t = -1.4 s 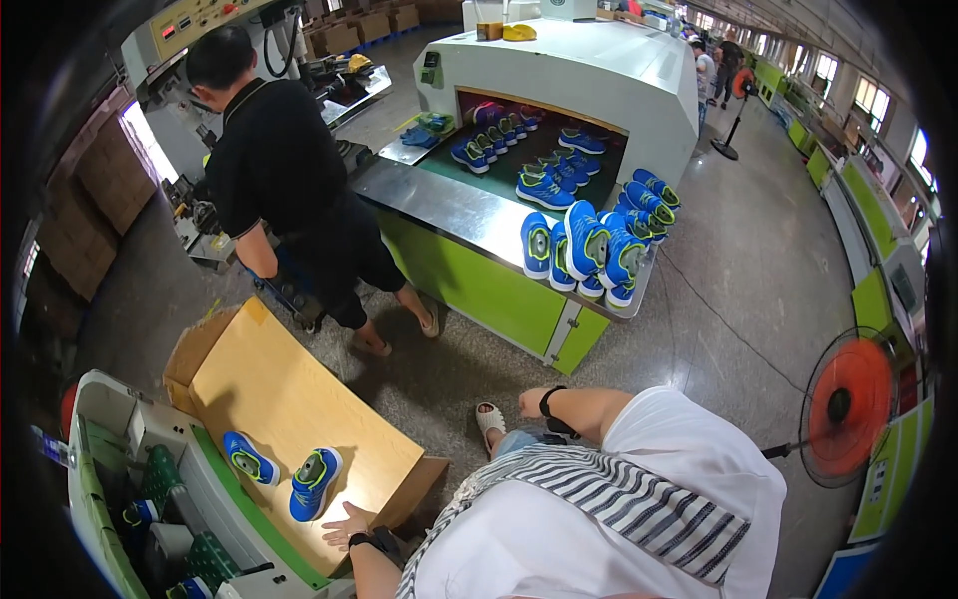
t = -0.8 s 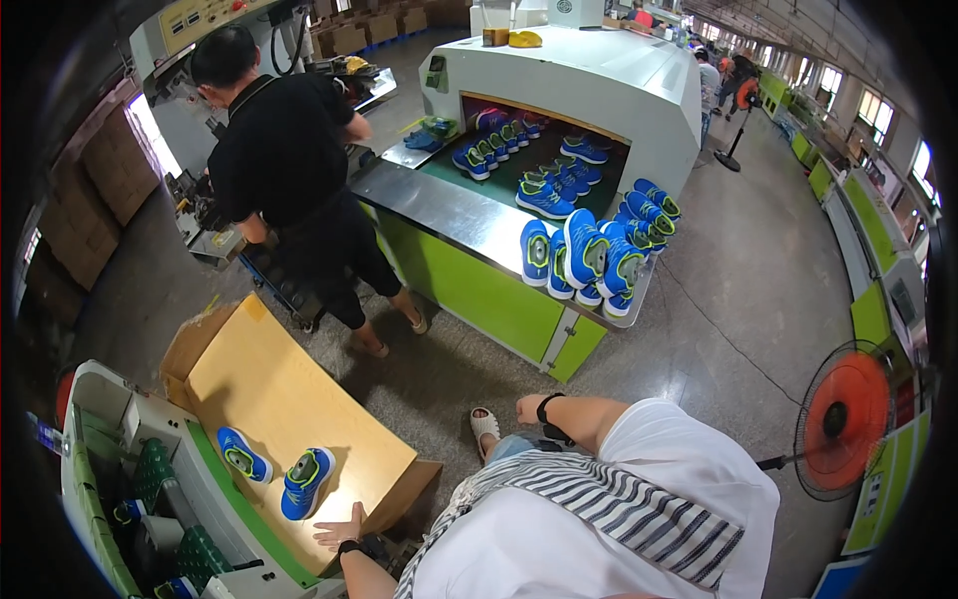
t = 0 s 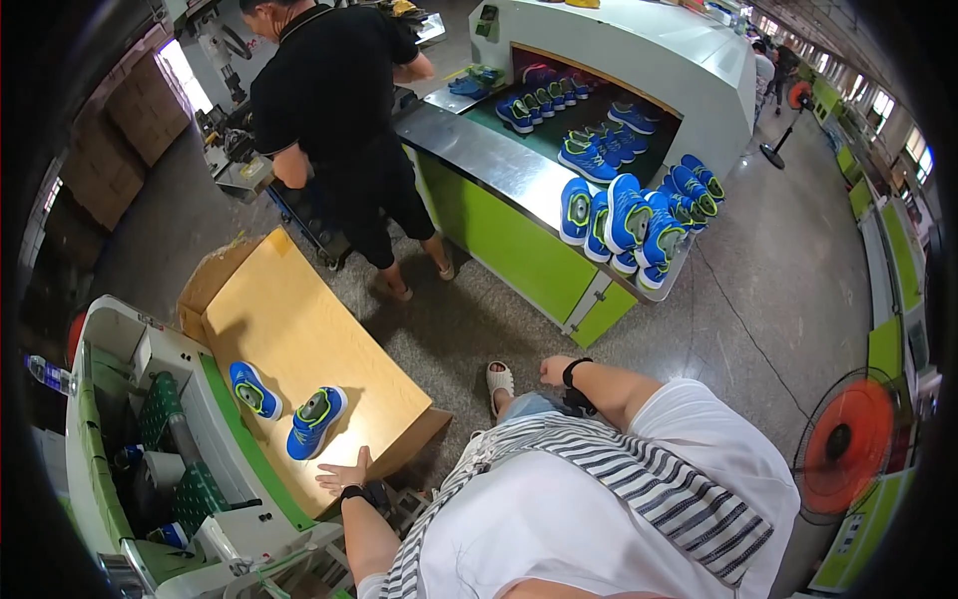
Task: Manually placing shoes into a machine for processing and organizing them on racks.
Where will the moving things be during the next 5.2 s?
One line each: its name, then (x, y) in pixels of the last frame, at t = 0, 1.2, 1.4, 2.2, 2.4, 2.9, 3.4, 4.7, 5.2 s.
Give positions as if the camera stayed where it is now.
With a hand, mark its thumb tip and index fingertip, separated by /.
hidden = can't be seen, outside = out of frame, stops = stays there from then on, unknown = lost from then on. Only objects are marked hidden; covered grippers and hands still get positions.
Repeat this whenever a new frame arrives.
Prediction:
blue sneaker with lime trim: (316, 422) (316, 422) (316, 422) (316, 422) (319, 424) (354, 374) (192, 389) hidden hidden
blue sneaker with lime trim: (254, 389) (254, 389) (254, 389) (254, 389) (254, 389) (251, 388) (189, 452) (152, 473) (152, 473)
blue sneaker with lime trim: hidden (219, 360) (219, 360) (219, 360) (219, 360) (219, 360) (219, 360) (219, 360) (292, 421)
right hand: (542, 382)/(543, 373) (540, 384)/(542, 375) (542, 384)/(543, 376) (415, 362)/(403, 351) (336, 411)/(304, 392) (356, 356)/(344, 344) (187, 373)/(179, 353) (266, 367)/(254, 346) (268, 353)/(247, 341)

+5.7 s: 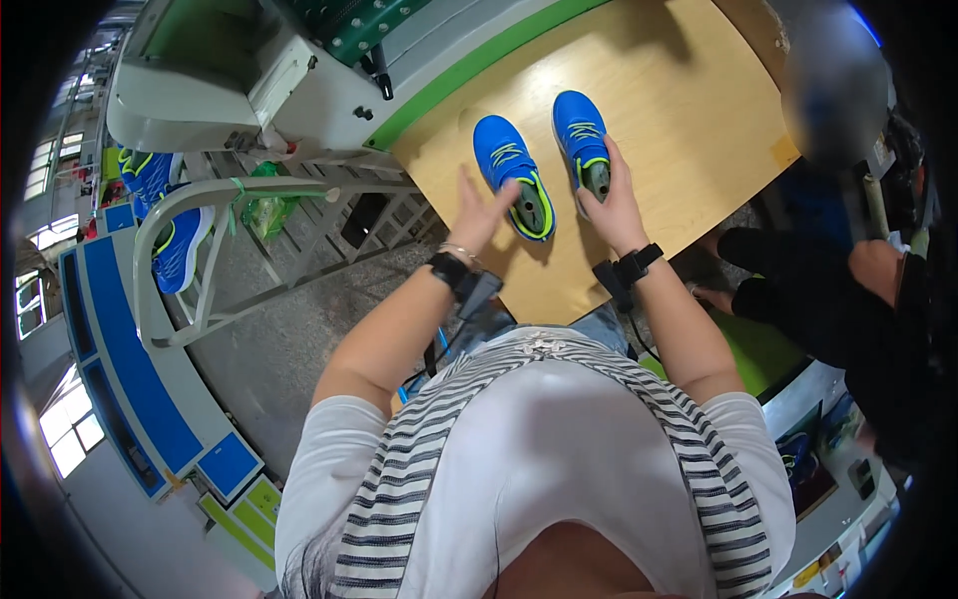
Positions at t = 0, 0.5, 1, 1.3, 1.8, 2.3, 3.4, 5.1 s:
blue sneaker with lime trim: (512, 174) (486, 169) (334, 0) outside outside outside outside hidden
blue sneaker with lime trim: (584, 147) (561, 162) outside outside outside outside outside hidden
blue sneaker with lime trim: hidden (686, 22) (686, 22) (688, 27) (645, 49) (524, 181) stops
blue sneaker with lime trim: hidden hidden hidden hidden hidden (629, 537) (629, 537) (600, 519)
blue sneaker with lime trim: hidden hidden hidden hidden hidden (597, 550) (597, 550) (615, 538)
left hand: (515, 185)/(465, 167) (490, 189)/(463, 138) outside (479, 171)/(458, 118) (471, 232)/(444, 162) (485, 190)/(461, 129) (490, 159)/(462, 131) (583, 514)/(604, 482)
right hand: (584, 191)/(610, 139) (581, 187)/(611, 143) outside (632, 35)/(671, 17) (620, 82)/(645, 56) (539, 250)/(564, 223) (561, 491)/(561, 490) (583, 535)/(601, 539)

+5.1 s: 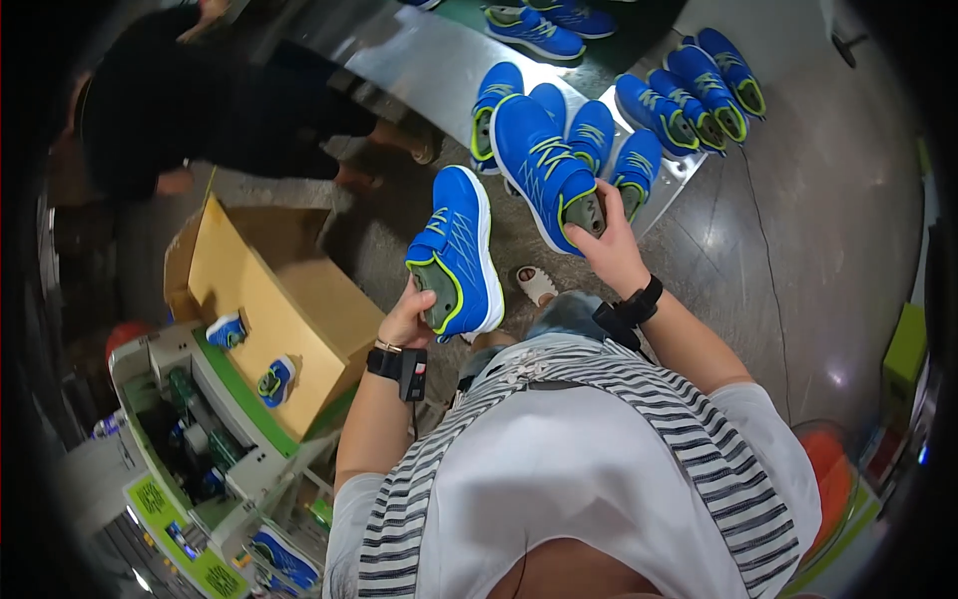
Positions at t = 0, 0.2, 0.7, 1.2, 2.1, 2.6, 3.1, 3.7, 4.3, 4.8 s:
blue sneaker with lime trim: (455, 252) (427, 296) (409, 403) (409, 382) (452, 494) (436, 533) (467, 538) (427, 585) (315, 553) hidden
blue sneaker with lime trim: (545, 172) (476, 203) (424, 296) (453, 274) (475, 394) (450, 400) (422, 454) (418, 545) (317, 516) (324, 524)
left hand: (433, 293)/(441, 254) (412, 344)/(412, 308) (402, 447)/(412, 421) (400, 430)/(409, 403) (446, 519)/(445, 491) (458, 532)/(450, 499) (488, 532)/(488, 518) (443, 576)/(449, 568) (324, 531)/(316, 530) (316, 525)/(312, 524)
right hand: (568, 228)/(591, 179) (516, 249)/(521, 196) (455, 310)/(438, 273) (478, 289)/(469, 251) (485, 404)/(471, 373) (459, 404)/(441, 375) (417, 454)/(405, 451) (414, 550)/(402, 542) (330, 534)/(323, 523) (465, 464)/(466, 450)

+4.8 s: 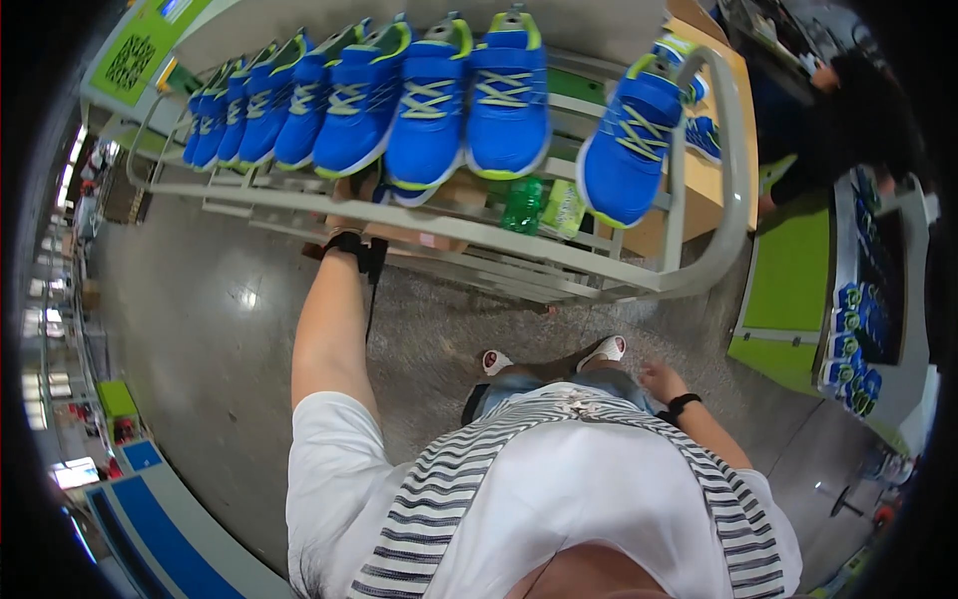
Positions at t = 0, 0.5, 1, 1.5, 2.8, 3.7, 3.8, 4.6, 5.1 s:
blue sneaker with lime trim: (836, 382) (836, 382) (836, 382) (836, 387) (791, 355) (469, 235) (469, 230) (345, 175) (331, 179)
blue sneaker with lime trim: (841, 356) (841, 356) (841, 356) (841, 356) (649, 365) (506, 495) (493, 491) (291, 400) (236, 317)
left hand: (377, 177)/(364, 167) (419, 211)/(425, 199) (422, 280)/(431, 268) (686, 278)/(682, 264) (626, 377)/(620, 335) (522, 508)/(488, 504) (508, 505)/(474, 501) (299, 418)/(281, 395) (267, 333)/(265, 291)
right hand: (642, 379)/(644, 370) (706, 406)/(704, 404) (643, 452)/(642, 452) (825, 381)/(827, 402) (786, 379)/(795, 350) (488, 259)/(519, 206) (484, 246)/(518, 195) (360, 214)/(385, 170) (348, 208)/(380, 183)

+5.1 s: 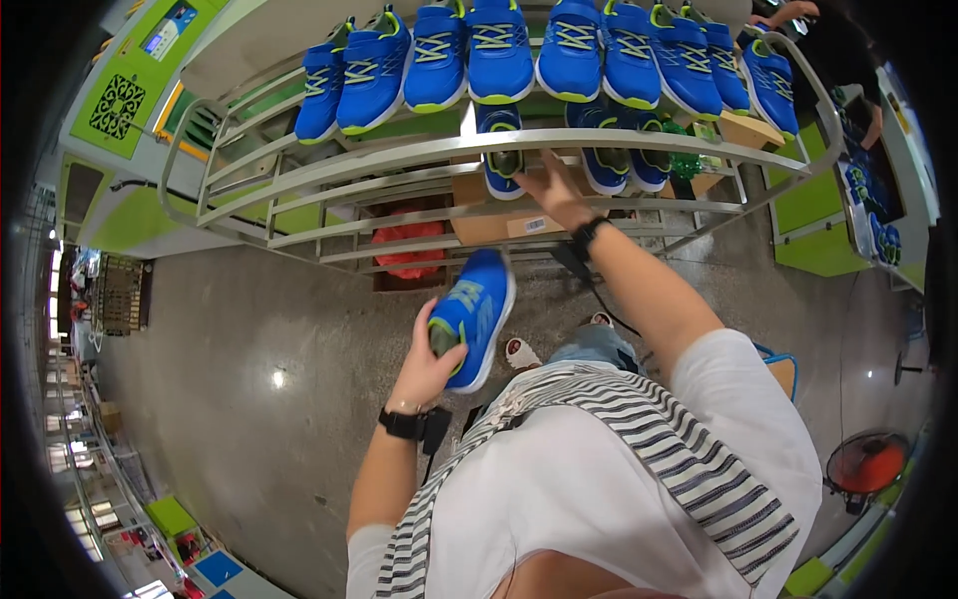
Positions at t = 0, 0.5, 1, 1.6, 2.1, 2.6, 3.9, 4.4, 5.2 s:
blue sneaker with lime trim: (501, 150) (552, 147) stops
blue sneaker with lime trim: (470, 319) (507, 144) (506, 155) stops
blue sneaker with lime trim: (852, 190) (852, 190) (852, 190) (852, 190) (851, 189) (852, 193) (773, 318) (598, 369) (438, 176)
blue sneaker with lime trim: (845, 173) (845, 173) (845, 173) (845, 173) (845, 173) (843, 175) (777, 371) (732, 413) (389, 325)
left hand: (465, 349)/(436, 303) (532, 147)/(500, 116) (537, 293)/(525, 282) (676, 256)/(667, 253) (751, 189)/(743, 187) (840, 191)/(834, 169) (783, 364)/(761, 387) (741, 404)/(730, 419) (403, 329)/(360, 341)
right hand: (518, 181)/(534, 156) (676, 390)/(676, 390) (698, 416)/(696, 418) (771, 338)/(768, 343) (841, 202)/(852, 212) (837, 201)/(849, 212) (763, 306)/(730, 311) (594, 380)/(554, 344) (439, 194)/(451, 156)

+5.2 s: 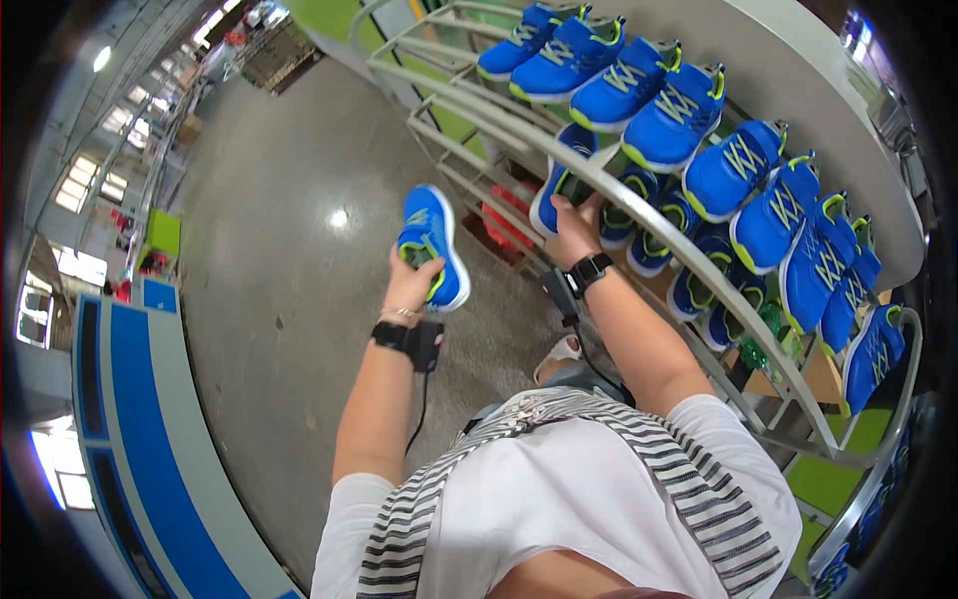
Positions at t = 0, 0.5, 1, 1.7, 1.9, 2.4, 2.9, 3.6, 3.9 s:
blue sneaker with lime trim: (857, 337) (857, 337) (857, 337) (857, 337) (857, 337) (857, 337) (856, 336) (851, 367) (865, 377)
blue sneaker with lime trim: (563, 181) (586, 174) (582, 185) (582, 185) (582, 185) hidden hidden hidden hidden
blue sneaker with lime trim: (430, 247) (553, 152) (546, 165) (546, 165) (546, 165) hidden hidden hidden hidden
blue sneaker with lime trim: hidden hidden hidden hidden (869, 315) (869, 315) (869, 315) (851, 324) (840, 338)
left hand: (441, 261)/(408, 241) (555, 174)/(550, 140) (437, 284)/(432, 285) (628, 471)/(638, 466) (660, 507)/(666, 502) (761, 447)/(762, 442) (842, 310)/(833, 292) (837, 322)/(854, 306) (842, 350)/(824, 328)
right hand: (555, 195)/(592, 178) (561, 205)/(580, 195) (512, 543)/(514, 548) (539, 541)/(542, 541) (576, 555)/(580, 562) (671, 581)/(673, 582) (794, 522)/(796, 518) (847, 394)/(856, 369) (868, 397)/(870, 386)

